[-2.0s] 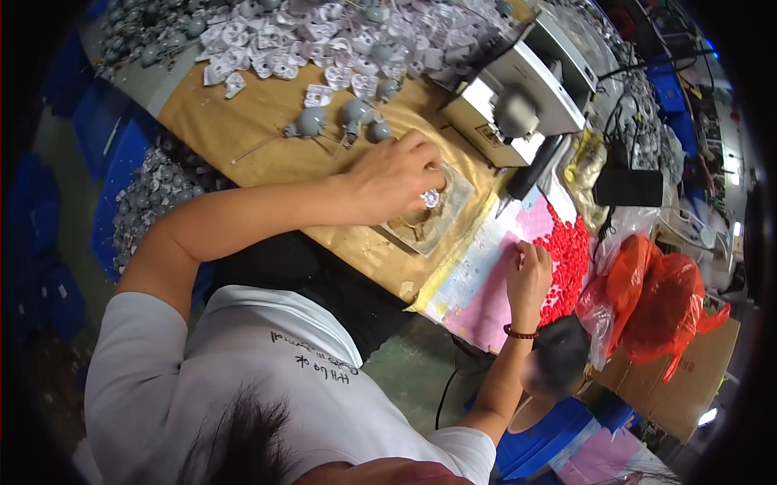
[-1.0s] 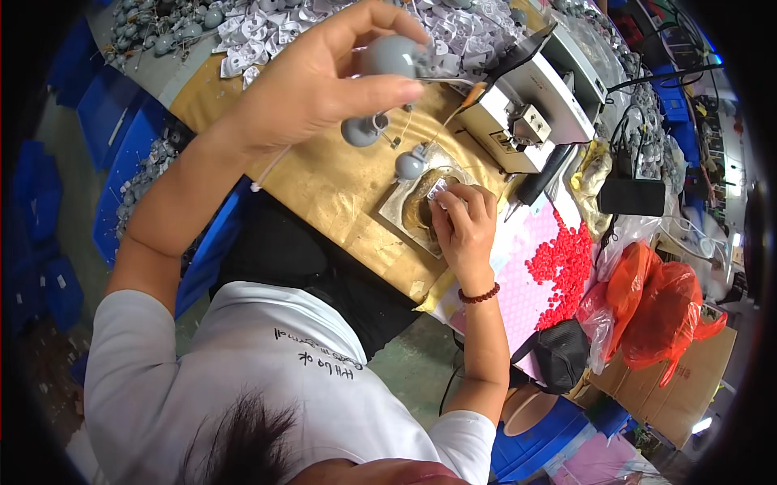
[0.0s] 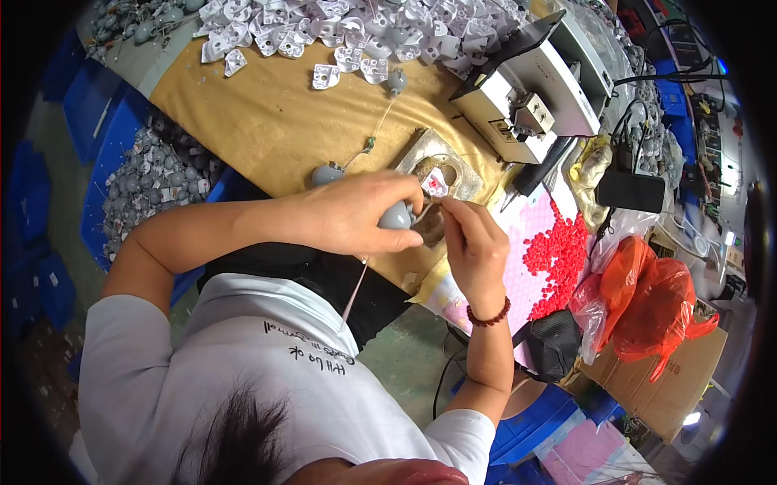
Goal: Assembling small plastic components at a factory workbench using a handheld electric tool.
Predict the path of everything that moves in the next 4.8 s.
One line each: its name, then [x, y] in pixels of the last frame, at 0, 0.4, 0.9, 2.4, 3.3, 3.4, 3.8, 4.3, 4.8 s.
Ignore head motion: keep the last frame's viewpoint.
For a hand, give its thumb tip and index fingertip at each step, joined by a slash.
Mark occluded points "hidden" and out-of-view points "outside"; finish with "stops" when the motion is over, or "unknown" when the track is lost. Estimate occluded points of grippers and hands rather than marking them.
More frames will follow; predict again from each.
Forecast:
grey wired ball assembly: [393, 216] [397, 200] [402, 190] [405, 191] [453, 219] [457, 221] [473, 232] [502, 198] [450, 177]
left hand: [408, 244]/[412, 211] [405, 220]/[410, 190] [402, 206]/[414, 181] [401, 203]/[419, 181] [410, 195]/[431, 183] [407, 196]/[434, 184] [407, 195]/[432, 182] [404, 197]/[426, 185] [407, 196]/[425, 187]
right hand: [444, 216]/[444, 200] [444, 210]/[437, 182] [449, 215]/[444, 184] [455, 200]/[454, 183] [445, 221]/[441, 193] [462, 221]/[458, 196] [467, 229]/[479, 211] [498, 205]/[504, 185] [437, 186]/[461, 181]

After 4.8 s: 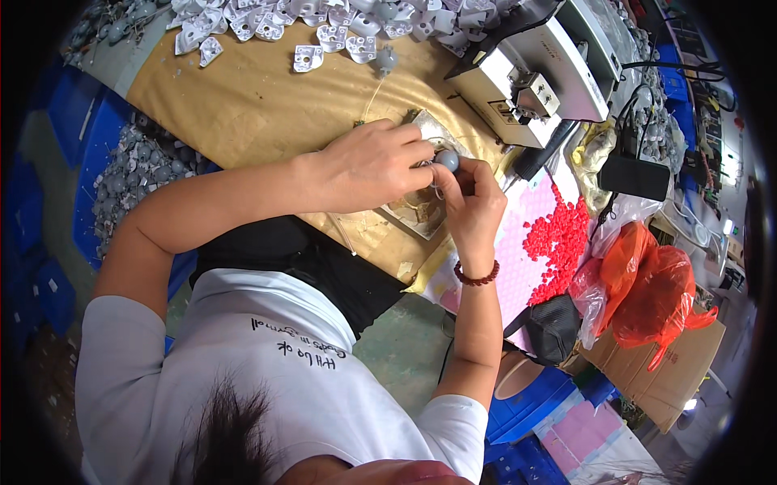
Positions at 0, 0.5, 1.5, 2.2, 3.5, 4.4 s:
black electric screwdriver: [543, 150] [542, 152] [626, 113] [604, 203] [602, 185] [544, 146]
grey wired ball assembly: [446, 161] [443, 168] [446, 169] [447, 163] [444, 160] [331, 141]
left hand: [400, 183]/[418, 173] [419, 177]/[439, 160] [424, 175]/[441, 160] [423, 175]/[441, 159] [420, 172]/[441, 150] [282, 168]/[308, 140]
right hand: [431, 171]/[458, 164] [555, 131]/[575, 130] [583, 79]/[616, 69] [532, 153]/[609, 130] [579, 154]/[607, 143] [534, 165]/[524, 152]

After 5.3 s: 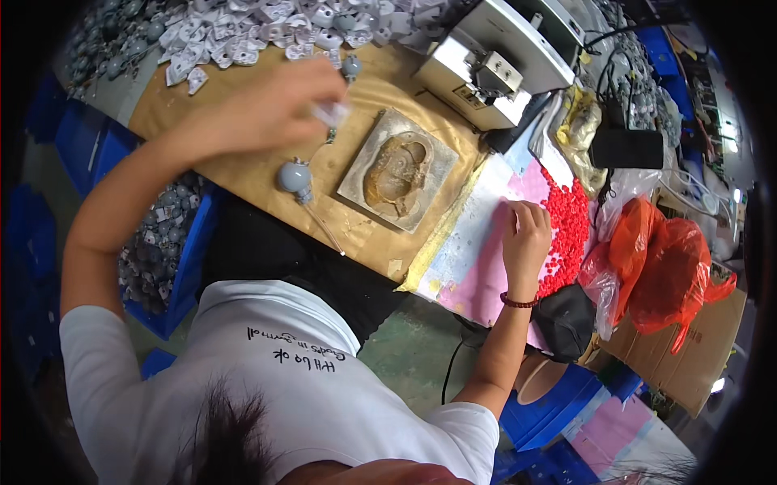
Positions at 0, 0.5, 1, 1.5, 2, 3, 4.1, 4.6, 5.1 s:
black electric screwdriver: [517, 124] [517, 124] [517, 124] [517, 124] [517, 124] [517, 124] [517, 124] [515, 134] [621, 82]
grey wired ball assembly: [294, 177] [300, 176] [305, 175] [333, 252] [368, 181] hidden [424, 157] [417, 174] hidden
white plastic plate: [329, 113] [401, 160] [397, 160] [397, 160] [397, 160] [397, 160] hidden hidden hidden
left hand: [316, 123]/[331, 105] [380, 177]/[410, 136] [314, 189]/[326, 155] [341, 264]/[376, 263] [352, 206]/[368, 197] [381, 186]/[401, 167] [381, 181]/[400, 166] [401, 171]/[413, 156] [399, 171]/[415, 155]
right hand: [514, 212]/[514, 204] [410, 173]/[415, 166] [408, 179]/[407, 165] [436, 208]/[459, 153] [418, 186]/[413, 173] [456, 214]/[461, 187] [416, 167]/[438, 132] [534, 102]/[549, 99] [589, 38]/[634, 42]

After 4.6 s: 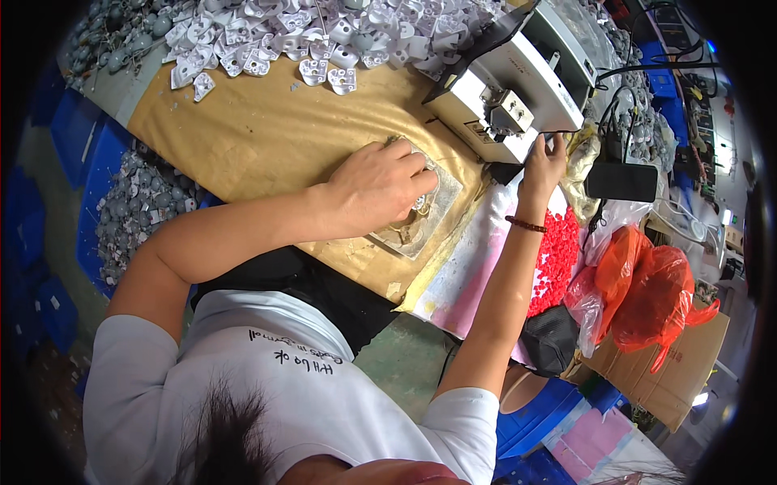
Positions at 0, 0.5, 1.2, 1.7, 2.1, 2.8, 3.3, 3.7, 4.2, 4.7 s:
black electric screwdriver: [516, 164] [630, 141] [572, 205] [561, 239] [564, 227] [518, 161] stops
grey wired ball assembly: [420, 201] hidden hidden hidden [424, 186] [427, 195] hidden hidden hidden hidden
white plastic plate: [203, 86] [203, 86] [203, 86] [203, 86] [203, 86] [203, 86] [203, 86] [184, 71] [416, 204] [409, 191]
left hand: [406, 199]/[419, 186] [403, 199]/[421, 185] [406, 196]/[420, 187] [404, 201]/[421, 185] [404, 198]/[420, 177] [403, 207]/[418, 191] [183, 231]/[192, 210] [214, 103]/[216, 85] [395, 210]/[409, 204] [405, 204]/[423, 180]
right hand: [537, 132]/[551, 128] [609, 96]/[649, 97] [492, 172]/[576, 135] [449, 191]/[517, 169] [465, 190]/[525, 166] [449, 181]/[452, 176] [465, 226]/[461, 217] [491, 274]/[493, 264] [521, 254]/[525, 244] [419, 209]/[420, 200]

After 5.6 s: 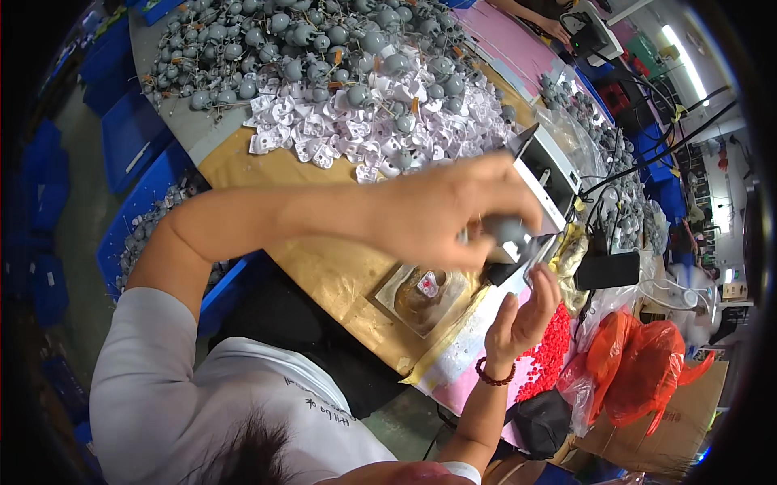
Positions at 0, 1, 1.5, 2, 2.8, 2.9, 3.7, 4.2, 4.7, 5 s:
black electric screwdriver: [515, 262] [515, 262] [515, 262] [515, 262] [515, 262] [515, 262] [585, 273] [575, 203] [550, 284] [547, 295]
grey wired ball assembly: [505, 233] [381, 301] [385, 303] [453, 315] [440, 278] [439, 275] [434, 287] [436, 284] hidden hidden
left hand: [478, 239]/[525, 233] [384, 309]/[394, 304] [386, 306]/[396, 301] [402, 298]/[422, 282] [400, 300]/[414, 289] [404, 296]/[417, 286] [422, 287]/[434, 275] stops
right hand: [508, 294]/[538, 275] [429, 290]/[433, 287] [441, 306]/[431, 281] [446, 314]/[449, 300] [432, 287]/[450, 274] [432, 284]/[456, 269] [566, 256]/[592, 262] [545, 188]/[569, 186] [490, 262]/[554, 237] [485, 267]/[555, 243]

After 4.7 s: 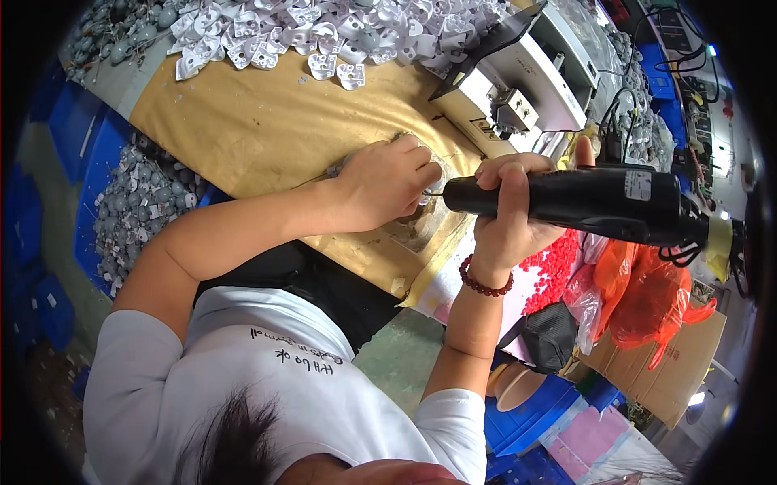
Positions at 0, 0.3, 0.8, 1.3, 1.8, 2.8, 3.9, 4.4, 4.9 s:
black electric screwdriver: [580, 201] [578, 217] [570, 236] [558, 239] [555, 183] [521, 161] stops
white plastic plate: [322, 65] [322, 65] [322, 65] [322, 65] [322, 65] [322, 65] [417, 192] [414, 184] [419, 189]
left hand: [411, 192]/[428, 179] [412, 192]/[426, 179] [410, 192]/[426, 179] [409, 194]/[427, 180] [412, 196]/[430, 176] [288, 128]/[310, 108] [406, 206]/[419, 183] [404, 201]/[414, 168] outside
right hand: [501, 166]/[583, 139] [496, 172]/[586, 147] [469, 185]/[565, 155] [462, 190]/[556, 160] [559, 190]/[571, 187] [528, 239]/[532, 228] [496, 222]/[501, 215] [416, 201]/[420, 189] [418, 200]/[433, 175]

